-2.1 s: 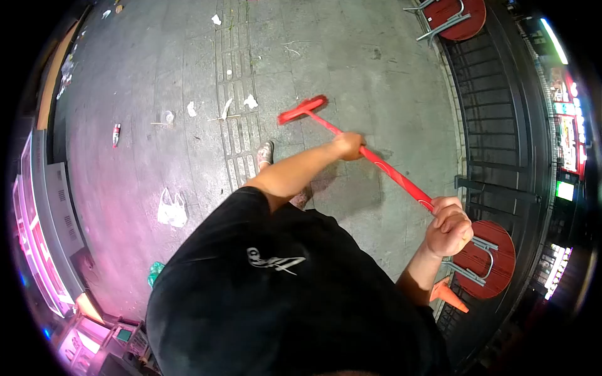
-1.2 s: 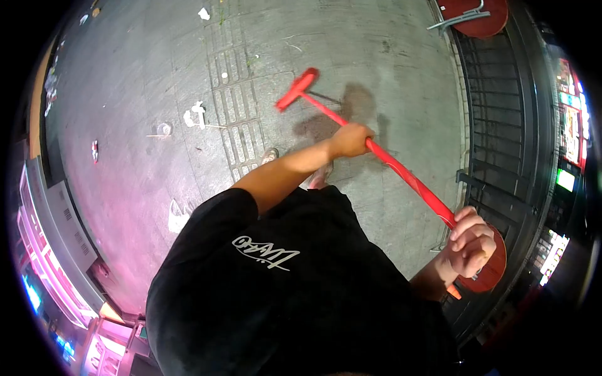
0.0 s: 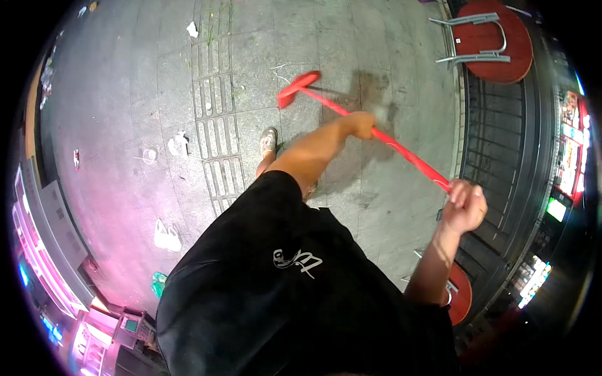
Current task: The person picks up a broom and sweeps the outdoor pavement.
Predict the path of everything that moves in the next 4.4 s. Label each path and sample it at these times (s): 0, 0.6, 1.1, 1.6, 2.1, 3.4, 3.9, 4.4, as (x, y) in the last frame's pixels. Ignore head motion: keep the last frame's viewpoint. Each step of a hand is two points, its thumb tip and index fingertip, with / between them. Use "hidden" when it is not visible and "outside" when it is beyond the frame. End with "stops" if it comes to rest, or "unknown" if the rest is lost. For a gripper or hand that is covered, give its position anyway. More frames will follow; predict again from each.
red broom: (371, 130) (249, 82) (208, 107) (201, 109) (216, 150) (252, 81) outside outside
left hand: (373, 136)/(367, 133) (274, 97)/(272, 95) (230, 112)/(226, 113) (223, 115)/(221, 116) (250, 150)/(250, 148) (272, 94)/(269, 97) (368, 31)/(356, 27) (250, 20)/(245, 22)
right hand: (479, 192)/(463, 208) (436, 94)/(432, 127) (312, 99)/(313, 119) (281, 103)/(281, 119) (276, 137)/(289, 154) (421, 51)/(431, 78) outside/(484, 6) outside

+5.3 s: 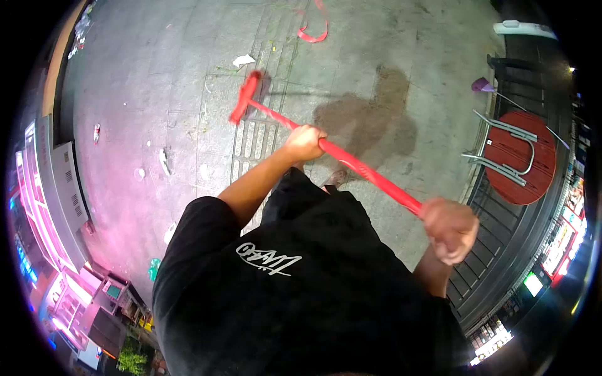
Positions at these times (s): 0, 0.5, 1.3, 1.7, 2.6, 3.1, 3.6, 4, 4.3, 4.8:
red broom: (318, 142) (394, 141) (431, 77) (366, 45) (348, 32) (353, 37) (359, 27) (344, 22) (313, 27) (401, 7)
crumpled white paper: (244, 60) (244, 60) (244, 60) (287, 19) (266, 0) (266, 0) (266, 0) outside outside (188, 33)
left hand: (323, 144)/(313, 143) (383, 143)/(381, 141) (405, 91)/(401, 88) (354, 64)/(348, 62) (340, 59)/(337, 59) (345, 67)/(340, 66) (349, 59)/(345, 59) (340, 51)/(334, 50) (309, 53)/(306, 53) (399, 42)/(393, 39)
right hand: (431, 223)/(434, 234) (512, 248)/(496, 256) (521, 137)/(520, 141) (464, 84)/(466, 96) (460, 56)/(460, 69) (465, 52)/(468, 67) (476, 45)/(478, 60) (476, 53)/(476, 65) (399, 30)/(406, 42) (550, 60)/(545, 77)

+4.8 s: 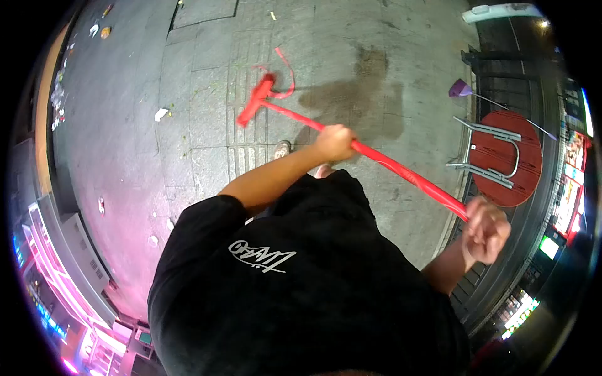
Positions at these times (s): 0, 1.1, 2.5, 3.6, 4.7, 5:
red broom: (346, 142) (397, 83) (297, 61) (289, 28) (281, 24) (238, 33)
red plastic ribbon: (282, 80) (282, 80) (282, 80) (282, 80) (282, 80) (168, 12)
left hand: (353, 150)/(348, 146) (378, 102)/(377, 99) (305, 86)/(300, 86) (299, 50)/(296, 50) (293, 51)/(292, 52) (252, 54)/(248, 55)
right hand: (497, 234)/(483, 241) (502, 116)/(500, 130) (405, 56)/(414, 75) (370, 15)/(379, 33) outside outside/(338, 7)

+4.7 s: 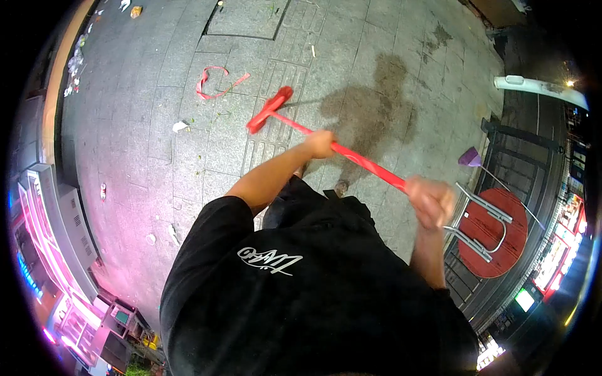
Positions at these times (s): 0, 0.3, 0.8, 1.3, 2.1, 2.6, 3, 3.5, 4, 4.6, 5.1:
red broom: (332, 146) (285, 133) (437, 69) (417, 17) outside outside outside outside outside outside outside
red plastic ribbon: (217, 83) (209, 77) (201, 83) stops
left hand: (332, 149)/(331, 147) (291, 137)/(287, 135) (424, 83)/(417, 80) (403, 32)/(396, 33) outside outside outside outside outside outside outside
right hand: (430, 201)/(430, 213) (395, 168)/(393, 178) (534, 122)/(527, 131) (503, 35)/(505, 44) unknown

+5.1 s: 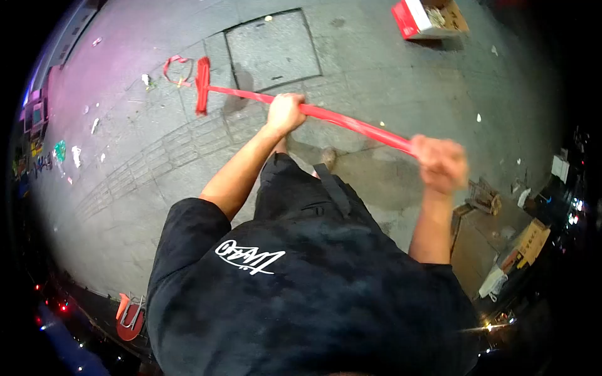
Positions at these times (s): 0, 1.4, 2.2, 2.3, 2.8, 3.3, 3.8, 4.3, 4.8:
red broom: (299, 108) (324, 187) (145, 176) (132, 169) (106, 151) (71, 154) (69, 171) (83, 162) (53, 200)
left hand: (308, 110)/(303, 109) (323, 176)/(319, 174) (175, 149)/(175, 153) (163, 140)/(163, 145) (149, 123)/(145, 128) (97, 135)/(95, 132) (135, 211)/(142, 213) (113, 229)/(116, 229) (103, 233)/(106, 233)
right hand: (445, 165)/(446, 177) (410, 253)/(415, 257) (119, 203)/(130, 200) (110, 214)/(113, 205) (72, 216)/(73, 191) (52, 181)/(50, 171) (67, 173)/(69, 168) (86, 171)/(89, 166) (56, 206)/(58, 201)

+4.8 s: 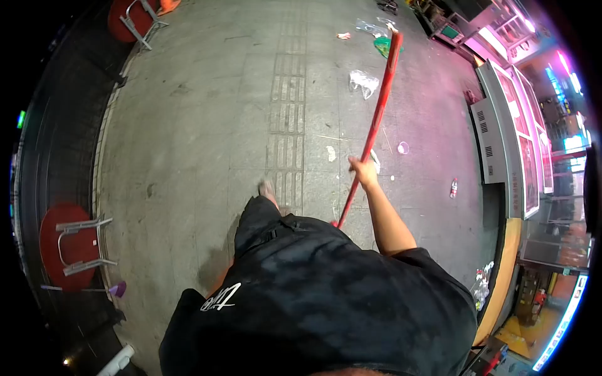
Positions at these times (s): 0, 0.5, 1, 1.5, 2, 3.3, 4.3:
red broom: (365, 160) (362, 32) (349, 10) outside outside outside outside
white glove: (393, 27) (393, 27) (393, 27) (393, 27) (393, 27) (393, 27) outside
left hand: (236, 244)/(235, 248) (223, 114)/(221, 118) (248, 43)/(245, 47) (261, 18)/(258, 20) outside outside outside
right hand: (350, 160)/(353, 169) (367, 28)/(364, 32) (341, 9)/(344, 13) outside outside outside outside

